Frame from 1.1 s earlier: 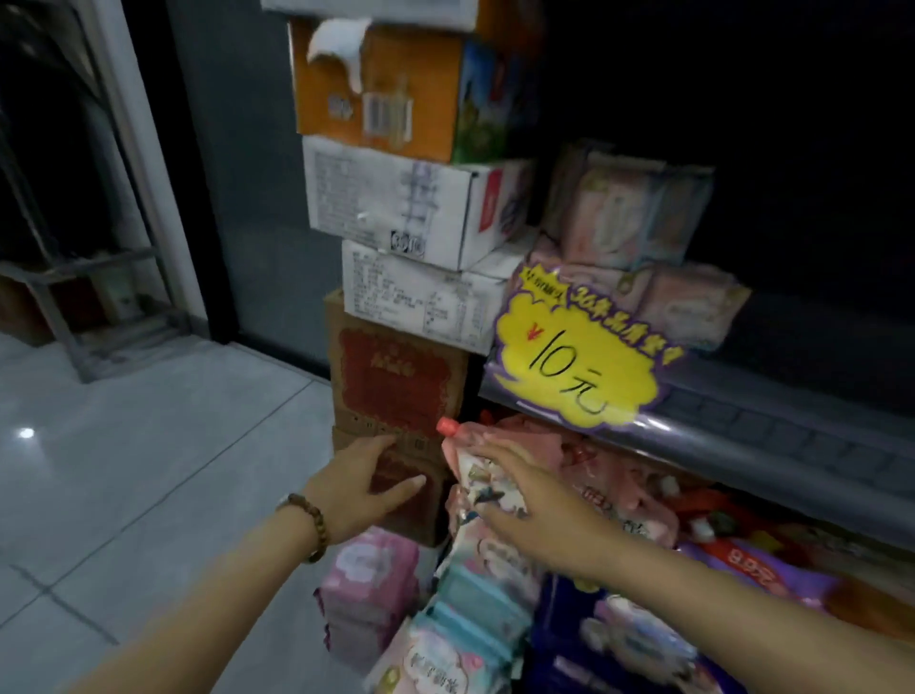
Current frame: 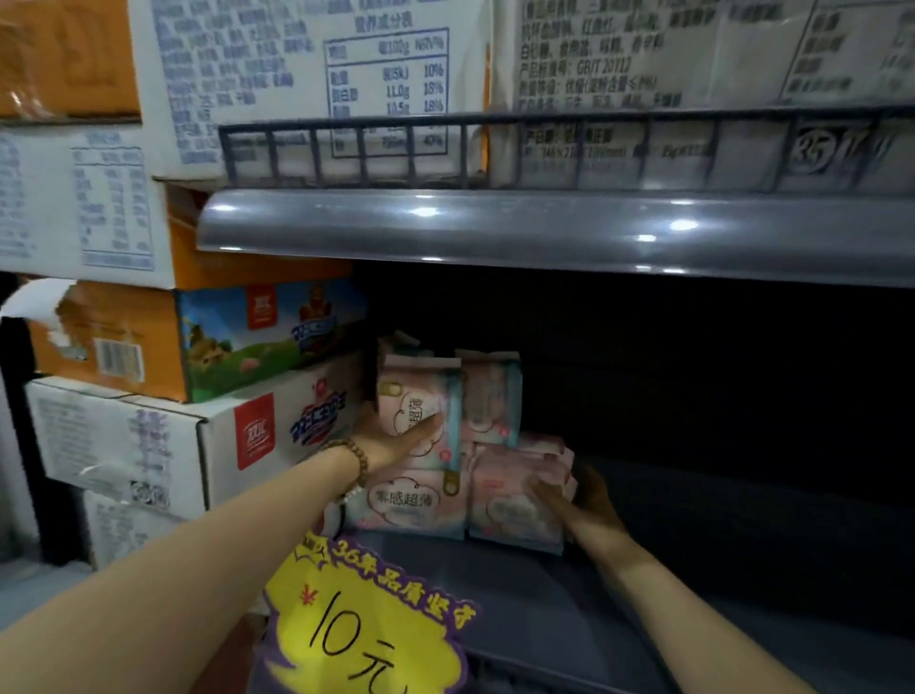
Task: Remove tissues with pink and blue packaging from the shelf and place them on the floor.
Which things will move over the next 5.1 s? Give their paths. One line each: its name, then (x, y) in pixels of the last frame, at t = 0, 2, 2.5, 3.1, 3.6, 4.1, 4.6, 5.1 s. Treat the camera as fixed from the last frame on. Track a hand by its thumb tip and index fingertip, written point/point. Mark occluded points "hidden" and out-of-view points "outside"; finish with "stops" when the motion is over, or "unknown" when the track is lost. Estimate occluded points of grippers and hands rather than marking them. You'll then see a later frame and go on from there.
pink and blue tissue pack: (518, 497) hidden outside hidden hidden hidden hidden hidden
pink and blue tissue pack: (420, 412) hidden outside hidden hidden hidden hidden hidden
large pink and blue tissue pack: (407, 501) (407, 501) (407, 501) (407, 501) (407, 501) (407, 501) (408, 494) (476, 499)
pink and blue tissue pack: (400, 348) (400, 348) (400, 348) (400, 348) (400, 348) (400, 348) (400, 348) (398, 387)
right hand: (520, 483)/(550, 466) outside outside outside outside (448, 500)/(495, 465) (413, 498)/(435, 465) (499, 492)/(526, 475)

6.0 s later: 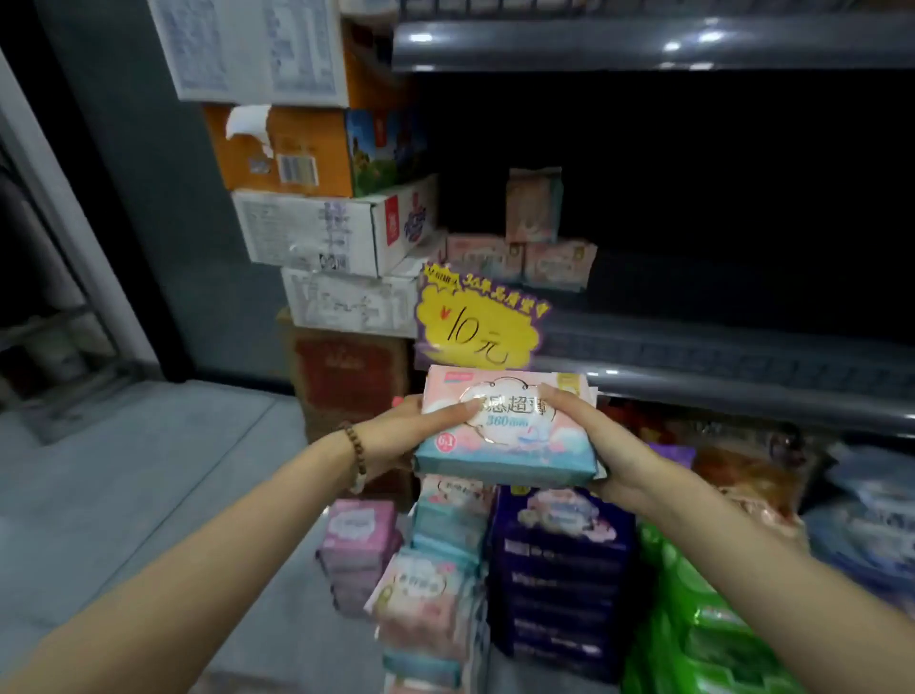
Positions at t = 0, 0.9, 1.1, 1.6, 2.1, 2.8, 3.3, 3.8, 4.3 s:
large pink and blue tissue pack: (508, 424) outside outside outside outside stops
pink and blue tissue pack: (419, 590) (419, 590) (419, 590) (419, 590) (400, 593) (434, 606) (431, 597) stops
left hand: (487, 410)/(484, 413) (405, 685)/(393, 689) (402, 679)/(367, 663) (402, 656)/(344, 659) (381, 583)/(379, 583) (409, 579)/(398, 570) (490, 323)/(475, 284) (530, 225)/(494, 212) (541, 211)/(503, 211)
right hand: (538, 392)/(519, 409) (442, 679)/(435, 681) (436, 685)/(430, 691) (422, 681)/outside (452, 643)/(469, 628) (460, 609)/(476, 595) (574, 346)/(570, 332) (577, 252)/(596, 247) (545, 268)/(568, 255)

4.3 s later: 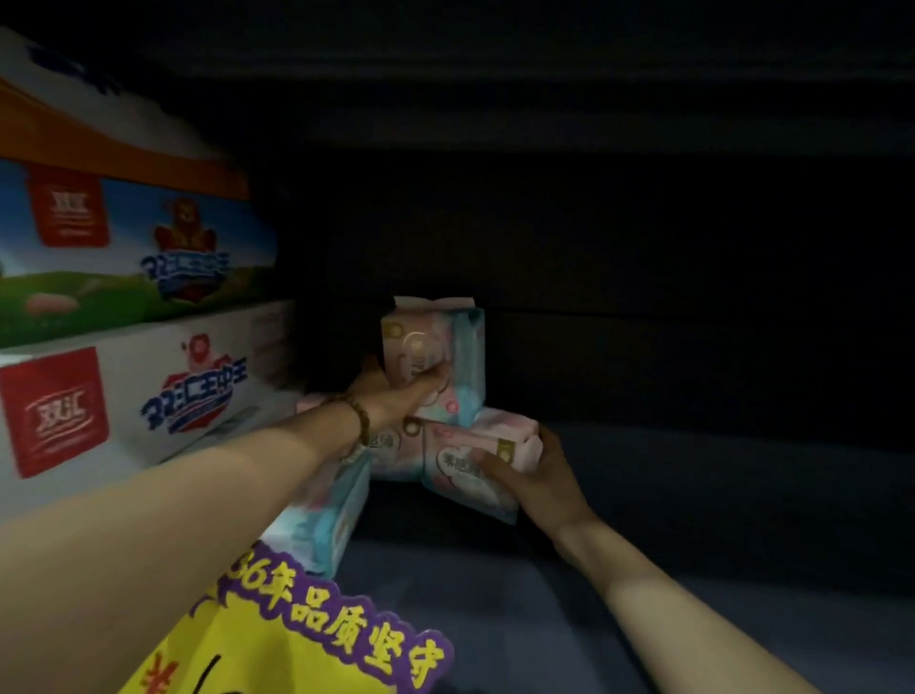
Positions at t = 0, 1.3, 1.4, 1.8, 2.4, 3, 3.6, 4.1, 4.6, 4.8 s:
pink and blue tissue pack: (317, 512) (317, 512) (317, 512) (317, 512) (317, 512) (317, 512) (317, 512) (317, 512) (308, 510) (336, 459)

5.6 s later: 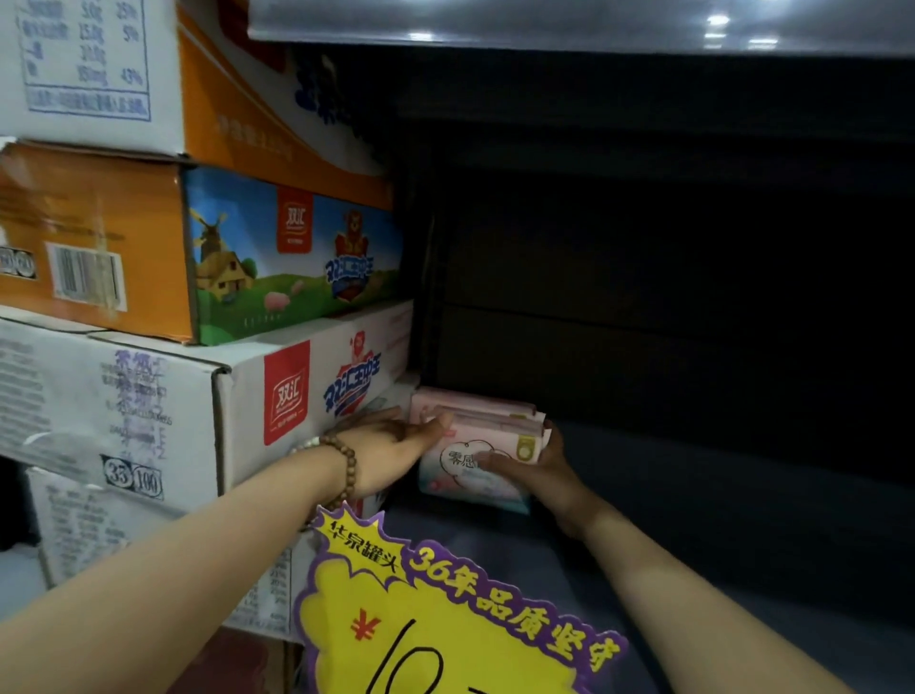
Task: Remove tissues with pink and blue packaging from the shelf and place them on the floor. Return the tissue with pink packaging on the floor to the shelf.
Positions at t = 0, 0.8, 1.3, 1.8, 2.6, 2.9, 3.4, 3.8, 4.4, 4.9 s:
pink and blue tissue pack: (479, 461) (578, 434) outside hidden outside outside outside outside hidden hidden
pink and blue tissue pack: (472, 408) (499, 382) (358, 568) hidden outside outside outside outside hidden hidden
left hand: (449, 414)/(438, 421) (448, 364)/(431, 375) unknown
right hand: (476, 473)/(519, 428) (583, 418)/(602, 406) unknown

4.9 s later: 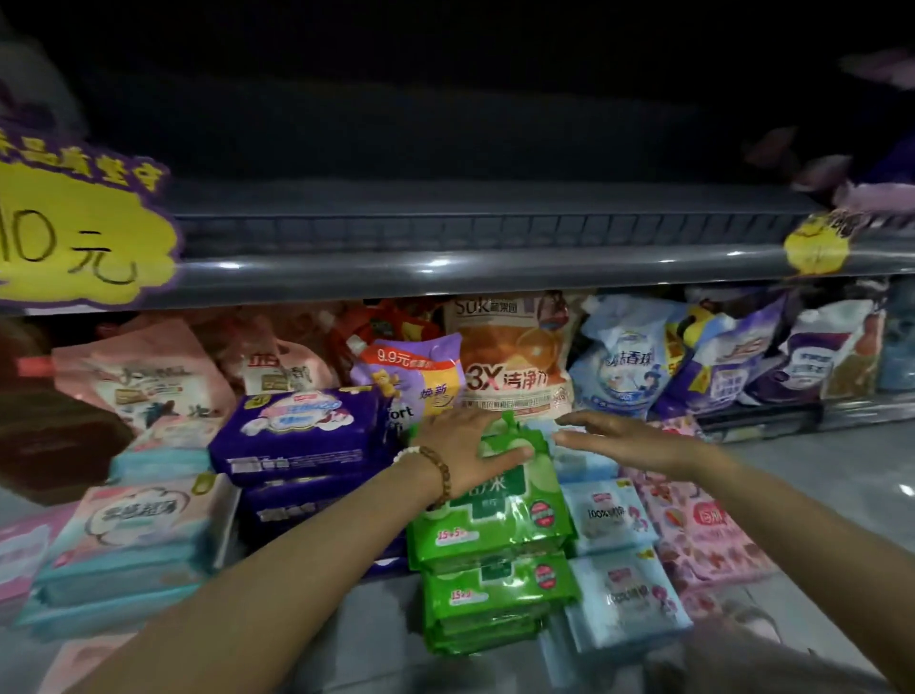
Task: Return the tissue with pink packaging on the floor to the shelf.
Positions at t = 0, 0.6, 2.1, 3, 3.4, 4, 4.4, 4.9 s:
pink patterned tissue pack (280+360): (711, 537) (711, 537) (746, 536) outside (777, 138) (734, 120) (739, 100) (739, 100)
left hand: (529, 448)/(502, 407) (642, 469)/(595, 417) (739, 481)/(659, 450) outside/(903, 68) (755, 151)/(779, 72) (713, 132)/(710, 70) (777, 141)/(744, 109) (753, 400)/(705, 371)
right hand: (555, 430)/(551, 415) (694, 499)/(668, 446) (757, 503)/(727, 513) outside (780, 147)/(822, 78) (751, 143)/(775, 87) (805, 138)/(806, 94) (793, 394)/(777, 354)

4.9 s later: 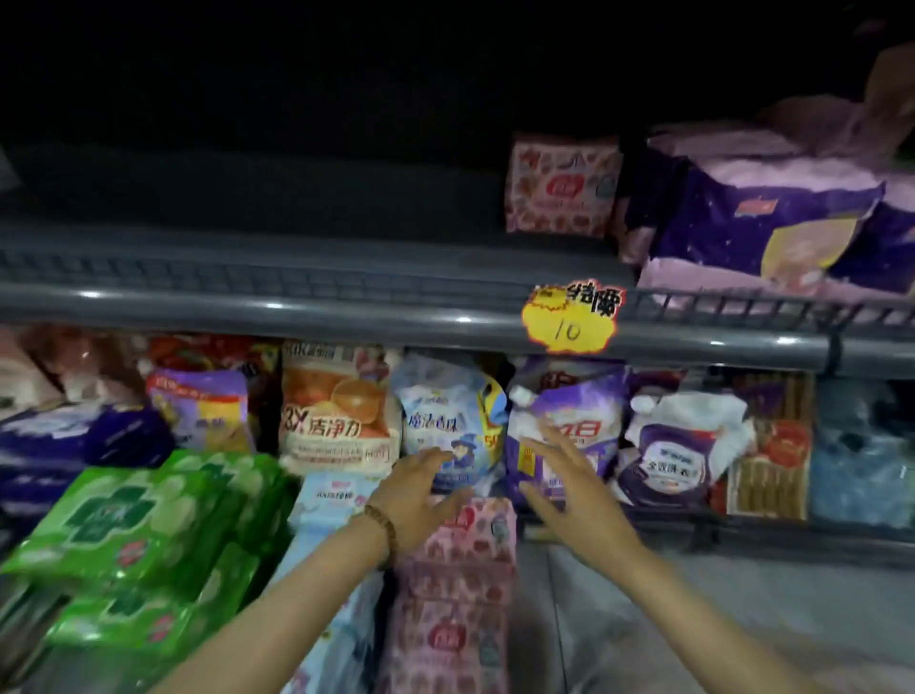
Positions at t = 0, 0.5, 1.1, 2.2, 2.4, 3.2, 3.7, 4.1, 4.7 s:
pink patterned tissue pack (280+320): (448, 644) (448, 644) (442, 653) (578, 225) (572, 184) (560, 213) (568, 216) stops
left hand: (470, 485)/(455, 445) (438, 532)/(406, 535) (433, 579)/(418, 514) (516, 237)/(498, 214) (526, 193)/(509, 168) (534, 218)/(537, 170) (548, 237)/(524, 184) (474, 485)/(450, 456) (450, 506)/(417, 538)
right hand: (514, 485)/(513, 436) (475, 552)/(486, 557) (453, 682)/(455, 678) (643, 240)/(624, 226) (609, 196)/(615, 171) (598, 222)/(597, 174) (573, 252)/(583, 188) (501, 514)/(511, 480) (487, 533)/(483, 538)

